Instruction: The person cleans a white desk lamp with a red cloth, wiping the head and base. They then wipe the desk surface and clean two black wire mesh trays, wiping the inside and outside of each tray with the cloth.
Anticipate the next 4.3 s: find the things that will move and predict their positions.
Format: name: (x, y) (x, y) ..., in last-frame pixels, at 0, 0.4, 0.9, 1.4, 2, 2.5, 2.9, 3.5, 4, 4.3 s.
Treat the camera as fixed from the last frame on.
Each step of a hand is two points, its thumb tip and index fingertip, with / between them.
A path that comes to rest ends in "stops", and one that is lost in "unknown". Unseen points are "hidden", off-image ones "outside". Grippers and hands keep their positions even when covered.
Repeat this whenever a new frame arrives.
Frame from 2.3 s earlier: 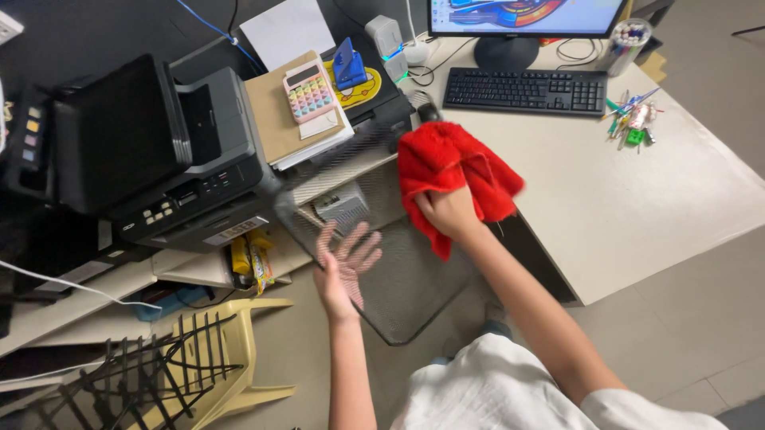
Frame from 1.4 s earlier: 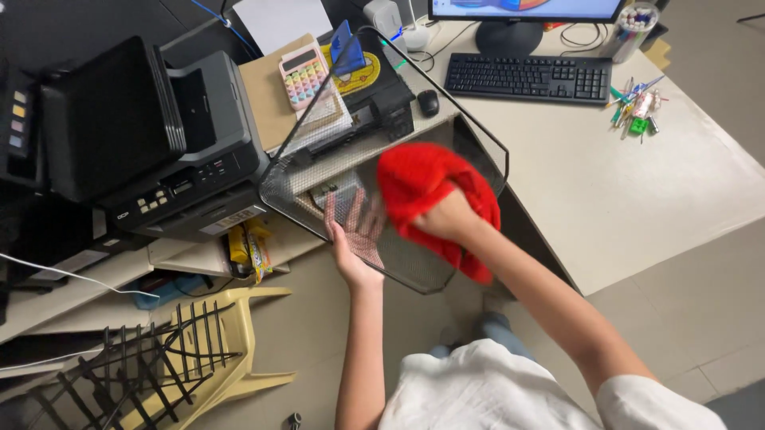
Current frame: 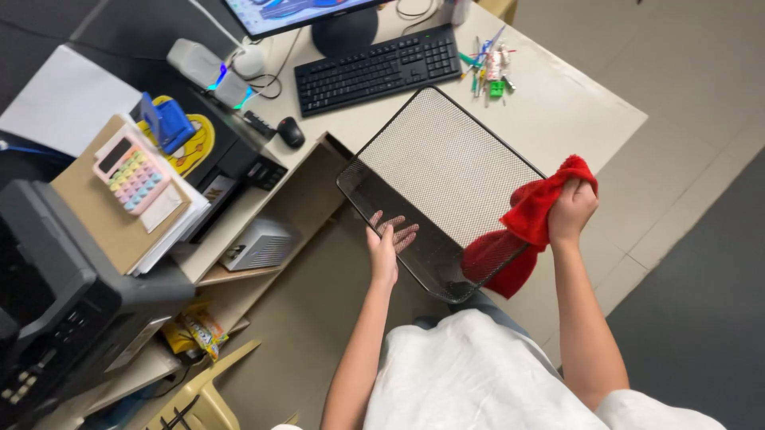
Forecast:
red cloth: (532, 221) (641, 184) (596, 173) (469, 193) (302, 321) (197, 364) (200, 334) (129, 363) (113, 312) (110, 319)
black wire mesh tray: (440, 193) (466, 167) (480, 150) (421, 194) stops
left hand: (387, 222)/(382, 209) (411, 201)/(403, 193) (437, 187)/(412, 189) (413, 202)/(417, 190) (243, 323)/(245, 312) (77, 378)/(68, 373) (57, 357)/(36, 360) outside (32, 378)/outside (106, 383)/(67, 386)
right hand: (573, 174)/(563, 187) (724, 169)/(681, 152) (656, 164)/(612, 153) (516, 160)/(475, 160) (300, 283)/(284, 300) (175, 315)/(160, 360) (184, 359)/(171, 347) (121, 389)/(92, 395) (94, 315)/(85, 316) (108, 326)/(99, 329)

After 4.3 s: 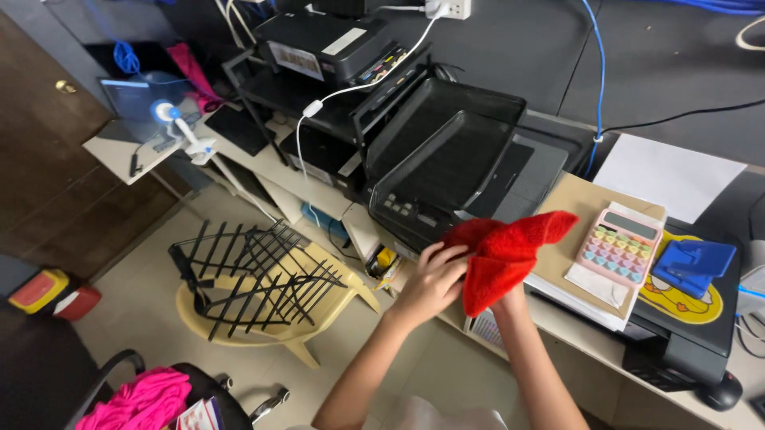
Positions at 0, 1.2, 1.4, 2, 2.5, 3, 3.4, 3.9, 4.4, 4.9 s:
red cloth: (502, 253) (661, 424) (648, 426) outside outside outside outside outside outside outside
black wire mesh tray: (440, 179) (542, 384) (524, 373) (490, 395) (471, 353) (489, 410) (478, 396) (454, 373) (466, 379) (469, 372)
left hand: (463, 283)/(470, 262) outside outside outside outside outside outside outside outside outside
right hand: (497, 254)/(490, 242) (598, 399)/(594, 375) (628, 410)/(614, 387) outside/(614, 423) outside outside/(695, 419) outside outside outside/(615, 420) outside

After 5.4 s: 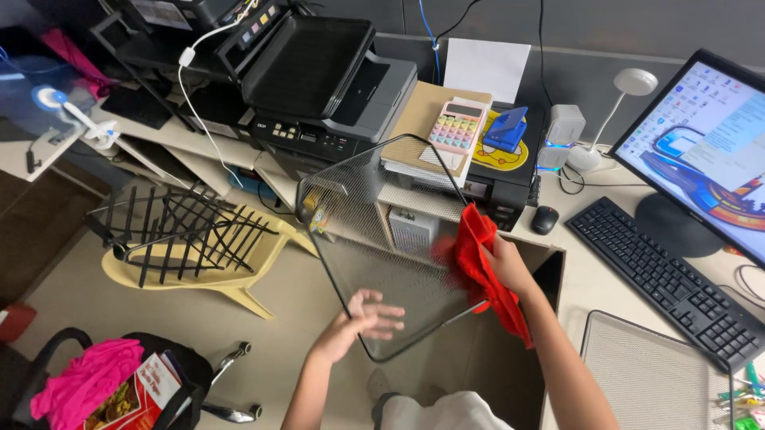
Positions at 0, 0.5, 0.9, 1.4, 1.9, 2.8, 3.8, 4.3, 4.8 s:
red cloth: (480, 263) (451, 279) (498, 259) (437, 299) (512, 258) (440, 297) (523, 268) (461, 302) (493, 215)
black wire mesh tray: (392, 245) (396, 215) (411, 242) (395, 216) (390, 255) (379, 240) (384, 217) (444, 194) (515, 233)
left hand: (369, 315)/(378, 294) (427, 291)/(423, 271) (420, 347)/(425, 317) (401, 316)/(406, 288) (354, 343)/(368, 320) (403, 300)/(413, 280) (354, 280)/(354, 253) (374, 257)/(388, 241) (439, 267)/(442, 248)
right hand: (476, 246)/(476, 239) (457, 268)/(454, 260) (511, 222)/(512, 209) (448, 280)/(456, 262) (507, 243)/(504, 227) (439, 291)/(452, 259) (461, 252)/(477, 241) (407, 311)/(399, 293) (447, 199)/(444, 176)

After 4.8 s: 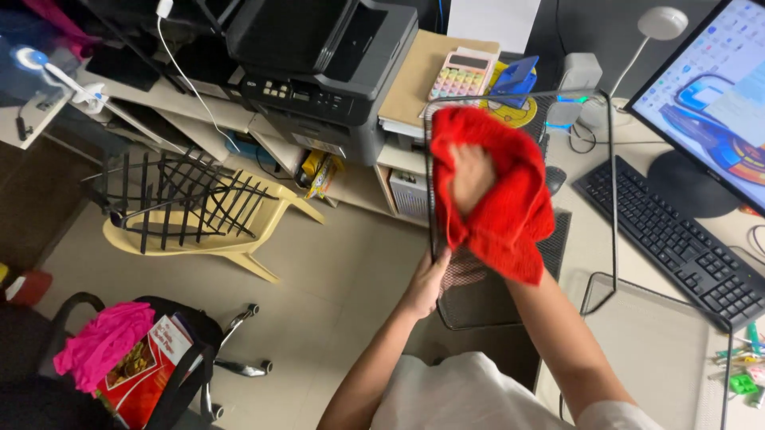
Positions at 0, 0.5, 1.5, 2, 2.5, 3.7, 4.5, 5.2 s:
red cloth: (496, 191) (488, 240) (534, 211) (512, 224) (552, 181) (520, 208) (512, 207) (516, 198)
black wire mesh tray: (520, 209) (493, 202) (478, 250) (489, 239) (486, 239) (470, 207) (501, 201) (430, 164)
left hand: (438, 246)/(443, 225) (421, 231)/(421, 206) (426, 291)/(422, 248) (428, 282)/(426, 247) (436, 289)/(436, 243) (431, 266)/(420, 227) (437, 244)/(435, 223) (400, 227)/(384, 203)
right hand: (447, 174)/(444, 149) (438, 265)/(436, 243) (492, 197)/(501, 174) (436, 266)/(441, 239) (507, 170)/(521, 152) (500, 184)/(514, 165) (461, 176)/(470, 150) (492, 247)/(504, 219)

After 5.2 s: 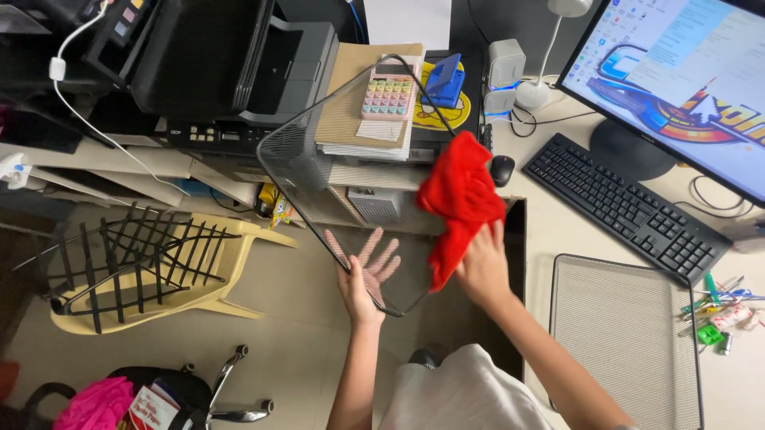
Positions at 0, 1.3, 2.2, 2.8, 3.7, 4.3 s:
red cloth: (461, 201) (463, 255) (425, 242) (421, 239) (415, 258) (468, 206)
black wire mesh tray: (368, 185) (395, 260) (442, 271) (443, 270) (449, 292) (402, 301)
left hand: (350, 257)/(332, 233) (321, 245)/(329, 214) (399, 298)/(405, 273) (385, 291)/(388, 273) (351, 302)/(364, 278) (326, 318)/(346, 302)
right hand: (448, 253)/(454, 223) (453, 322)/(441, 296) (378, 238)/(381, 195) (383, 266)/(378, 232) (389, 288)/(367, 248) (463, 184)/(456, 169)

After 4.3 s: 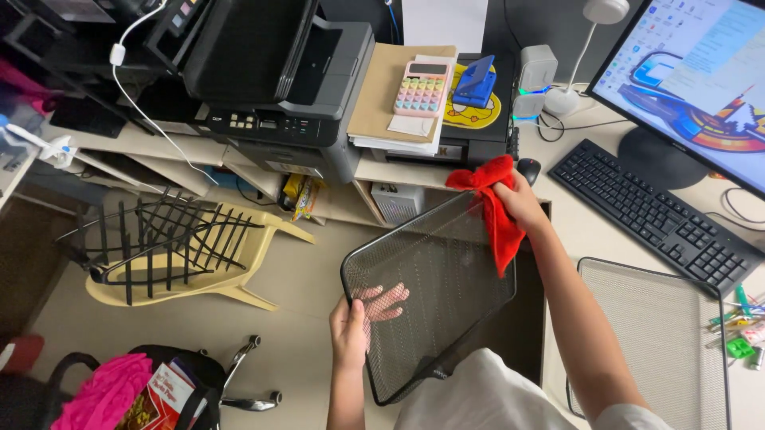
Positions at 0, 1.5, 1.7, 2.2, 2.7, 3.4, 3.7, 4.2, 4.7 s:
red cloth: (496, 205) (401, 282) (397, 292) (477, 277) (417, 283) (512, 326) (525, 345) outside outside
black wire mesh tray: (428, 293) (385, 207) (389, 212) (388, 272) (422, 300) (424, 300) (462, 279) (575, 319) (674, 342)
left hand: (356, 301)/(375, 287) (300, 253)/(328, 219) (309, 250)/(340, 221) (318, 284)/(367, 267) (346, 281)/(371, 272) (360, 246)/(395, 249) (402, 226)/(434, 230) (509, 230)/(543, 250) (561, 287)/(570, 289)
right hand: (493, 184)/(486, 169) (384, 303)/(393, 277) (357, 318)/(361, 281) (459, 239)/(481, 223) (357, 300)/(361, 280) (488, 308)/(500, 301) (472, 374)/(482, 354) outside/(638, 424) outside

